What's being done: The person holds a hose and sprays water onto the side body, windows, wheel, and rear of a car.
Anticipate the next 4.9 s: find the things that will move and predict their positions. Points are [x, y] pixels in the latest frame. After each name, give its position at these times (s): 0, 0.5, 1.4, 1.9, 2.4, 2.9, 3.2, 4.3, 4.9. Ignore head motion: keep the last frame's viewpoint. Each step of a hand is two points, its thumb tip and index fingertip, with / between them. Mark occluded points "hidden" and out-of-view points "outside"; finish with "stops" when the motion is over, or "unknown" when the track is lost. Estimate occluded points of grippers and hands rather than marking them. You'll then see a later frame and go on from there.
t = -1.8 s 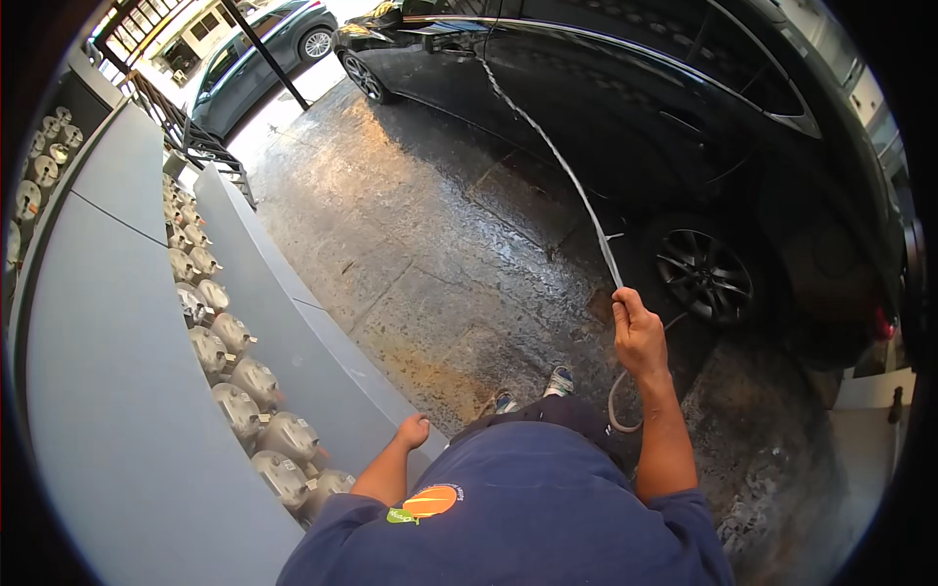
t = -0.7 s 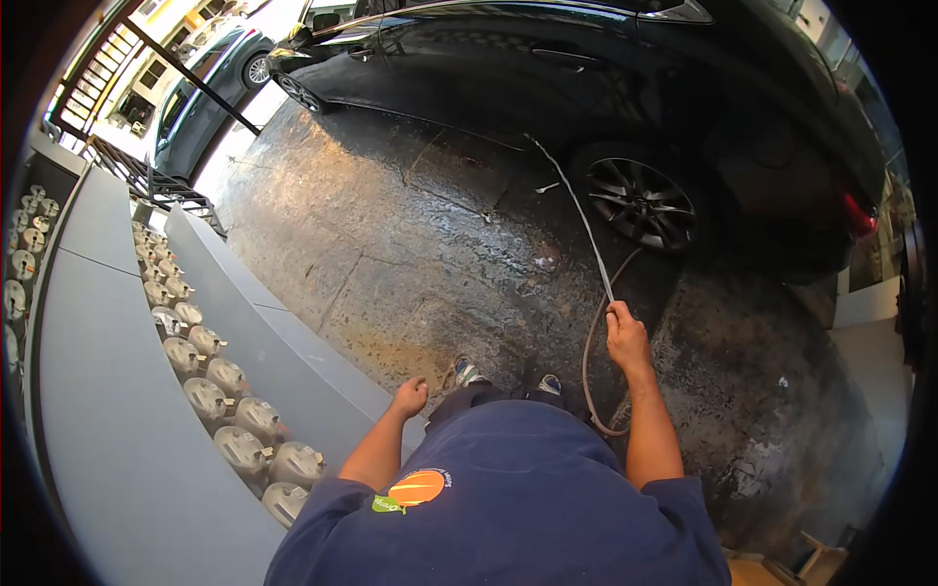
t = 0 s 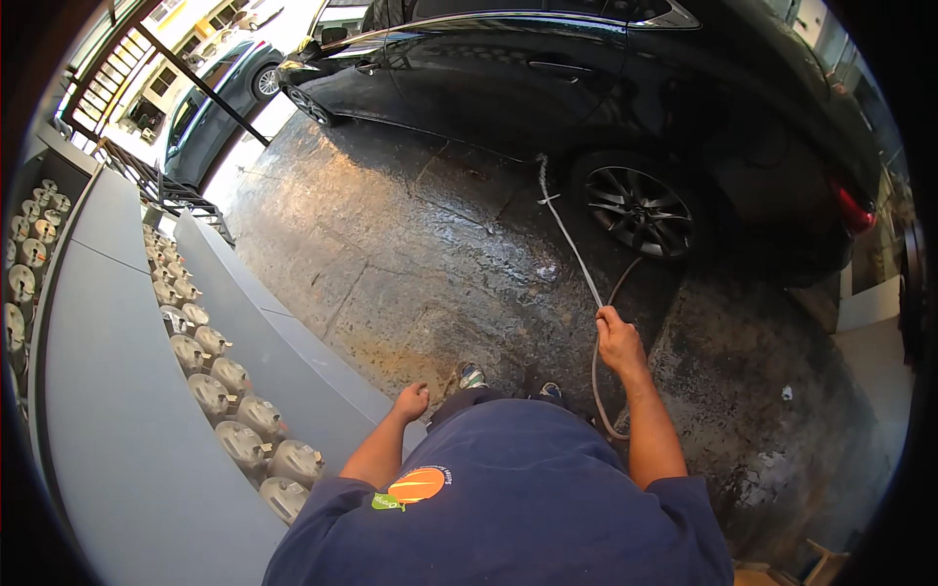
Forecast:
grey-brown garden hose: [595, 378] [571, 386] [577, 370] [575, 367] [586, 354] [598, 360] [606, 372] [597, 384] [600, 374]
right hand: [601, 318]/[602, 313] [555, 303]/[557, 296] [579, 272]/[580, 265] [577, 268]/[578, 259] [629, 289]/[631, 282] [636, 301]/[636, 293] [629, 312]/[629, 304] [615, 371]/[616, 364] [635, 354]/[636, 348]

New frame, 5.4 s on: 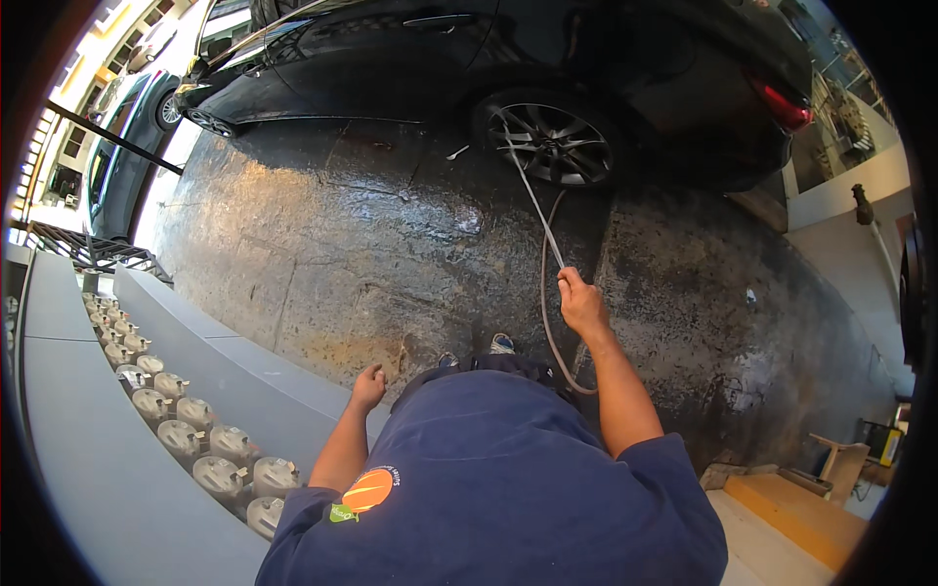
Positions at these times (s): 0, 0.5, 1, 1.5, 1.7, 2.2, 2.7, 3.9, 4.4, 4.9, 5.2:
grey-brown garden hose: [545, 315] [554, 314] [547, 312] [529, 316] [531, 309] [529, 305] [535, 306] [538, 316] [532, 231] [530, 308] [536, 306]
left hand: [381, 371]/[380, 365] [381, 384]/[378, 378] [369, 362]/[368, 356] [362, 356]/[362, 351] [361, 353]/[361, 348] [360, 349]/[360, 345] [363, 349]/[364, 343] [364, 358]/[364, 353] [374, 360]/[373, 355] [385, 370]/[386, 365] [392, 356]/[390, 351]
right hand: [562, 280]/[563, 275] [567, 286]/[569, 282] [573, 299]/[575, 296] [585, 287]/[587, 282] [560, 293]/[563, 286] [564, 286]/[566, 279] [580, 302]/[582, 298] [586, 313]/[588, 311] [511, 284]/[511, 277] [574, 207]/[575, 199] [565, 206]/[563, 199]

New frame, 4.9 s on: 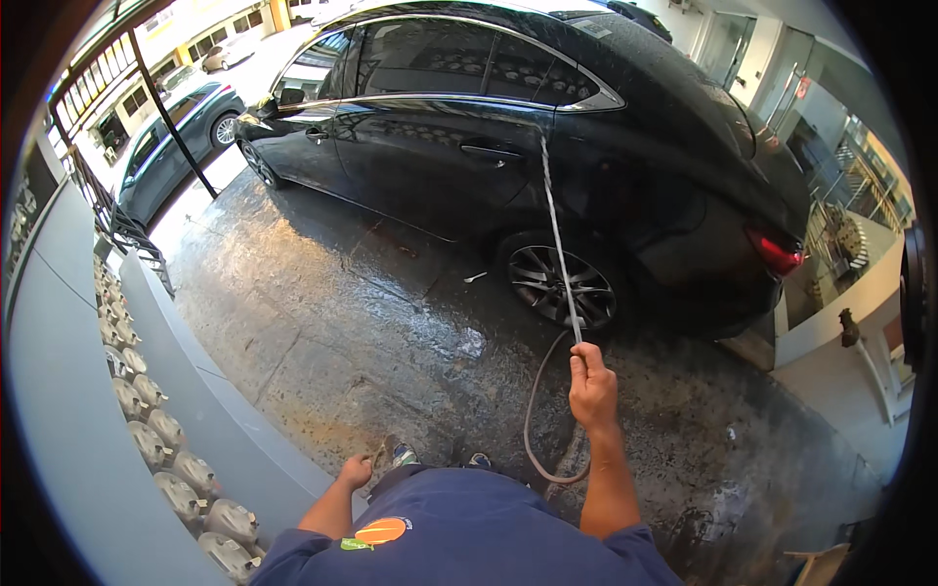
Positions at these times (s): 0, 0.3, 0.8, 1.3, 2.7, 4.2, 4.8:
grey-brown garden hose: [526, 432] [533, 431] [529, 428] [451, 397] [393, 269] [285, 227] hidden
left hand: [369, 461]/[370, 457] [380, 451]/[378, 446] [372, 460]/[372, 457] [356, 438]/[357, 436] [306, 398]/[308, 399] [255, 374]/[258, 378] [245, 344]/[247, 347]
right hand: [577, 355]/[579, 348] [571, 354]/[570, 348] [589, 337]/[589, 330] [510, 282]/[508, 275] [384, 160]/[384, 157] [271, 182]/[273, 180] [279, 176]/[280, 175]

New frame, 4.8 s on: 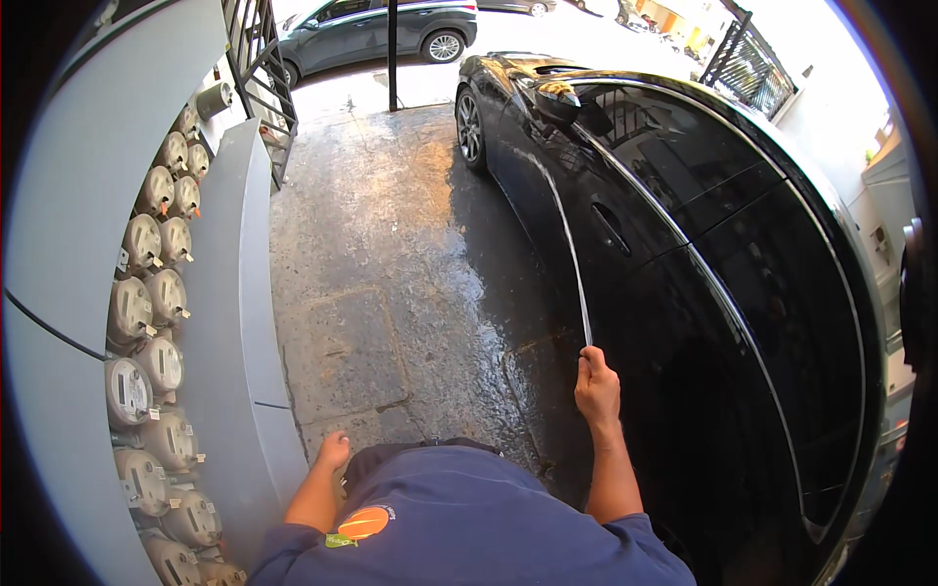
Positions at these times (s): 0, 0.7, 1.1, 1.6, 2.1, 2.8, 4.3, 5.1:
grey-brown garden hose: hidden hidden hidden hidden [539, 583] outside hidden hidden
left hand: [345, 436]/[344, 431] [349, 427]/[345, 419] [345, 438]/[343, 431] [344, 439]/[342, 431] [338, 470]/[339, 466] [355, 473]/[354, 466] outside outside
right hand: [584, 359]/[584, 354] [594, 356]/[596, 350] [581, 359]/[583, 354] [584, 371]/[586, 365] [580, 457]/[584, 451] [717, 563]/[718, 558] unknown

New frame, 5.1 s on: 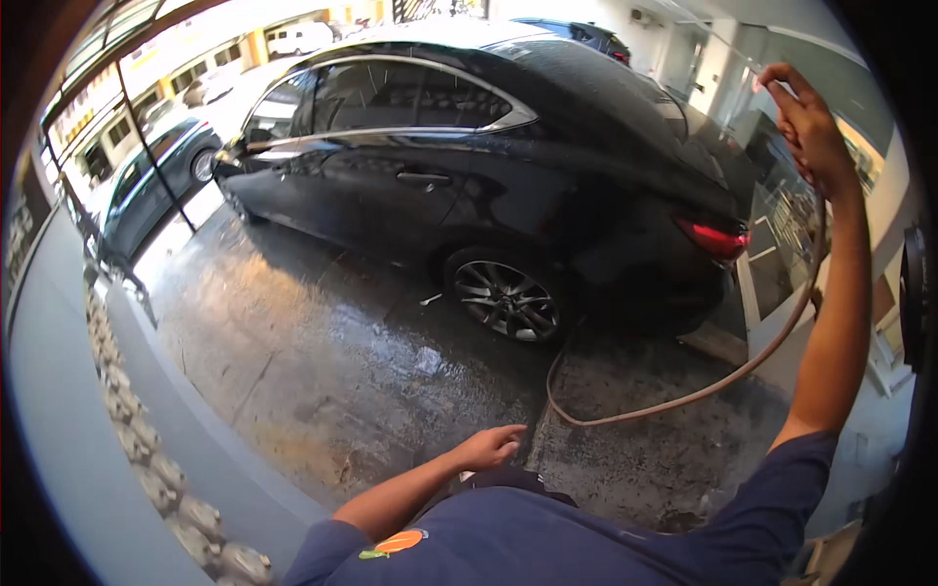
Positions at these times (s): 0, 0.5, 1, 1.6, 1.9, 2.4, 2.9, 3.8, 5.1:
grey-brown garden hose: [703, 393] [776, 411] [818, 420] [848, 374] [854, 394] [852, 376] [850, 369] [852, 373] [835, 275]
left hand: [517, 447]/[524, 428] [625, 419]/[626, 382] [750, 488]/[742, 496] [807, 449]/[799, 461] [818, 443]/[813, 452] [817, 419]/[813, 426] [825, 425]/[822, 421] [847, 422]/[843, 421] [833, 325]/[827, 328]
right hand: [771, 84]/[760, 84] [635, 70]/[615, 52] [832, 237]/[829, 228] [833, 242]/[831, 236] [847, 250]/[842, 239] [855, 259]/[855, 251] [858, 252]/[856, 246] [858, 261]/[855, 256] [816, 197]/[813, 195]

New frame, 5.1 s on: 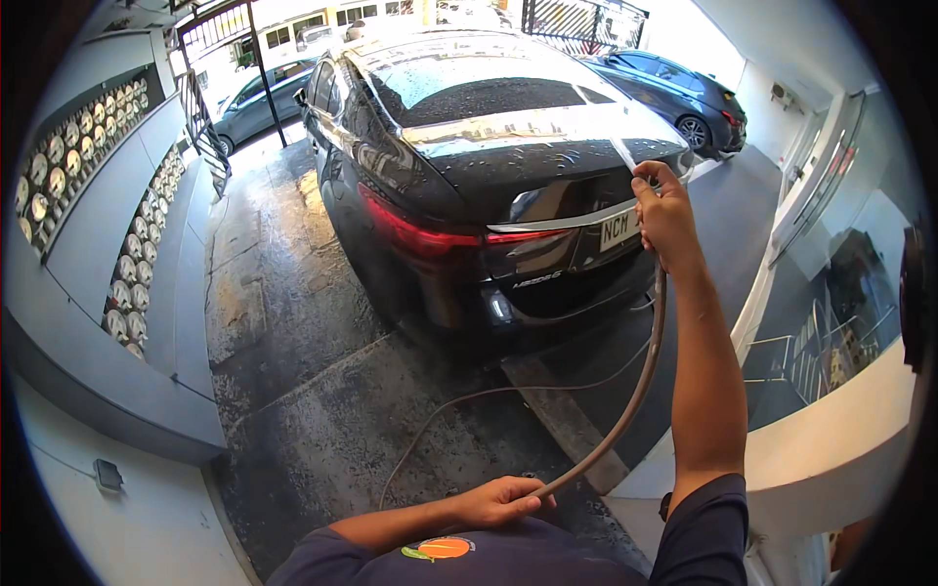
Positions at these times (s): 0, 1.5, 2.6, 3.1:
grey-brown garden hose: [633, 403] [722, 230] [769, 201] [770, 188]
left hand: [540, 503]/[553, 505] [713, 267]/[711, 286] [767, 226]/[766, 235] [769, 206]/[768, 216]
right hand: [636, 178]/[631, 174] [644, 137]/[641, 135] [712, 136]/[710, 134] [723, 132]/[721, 131]

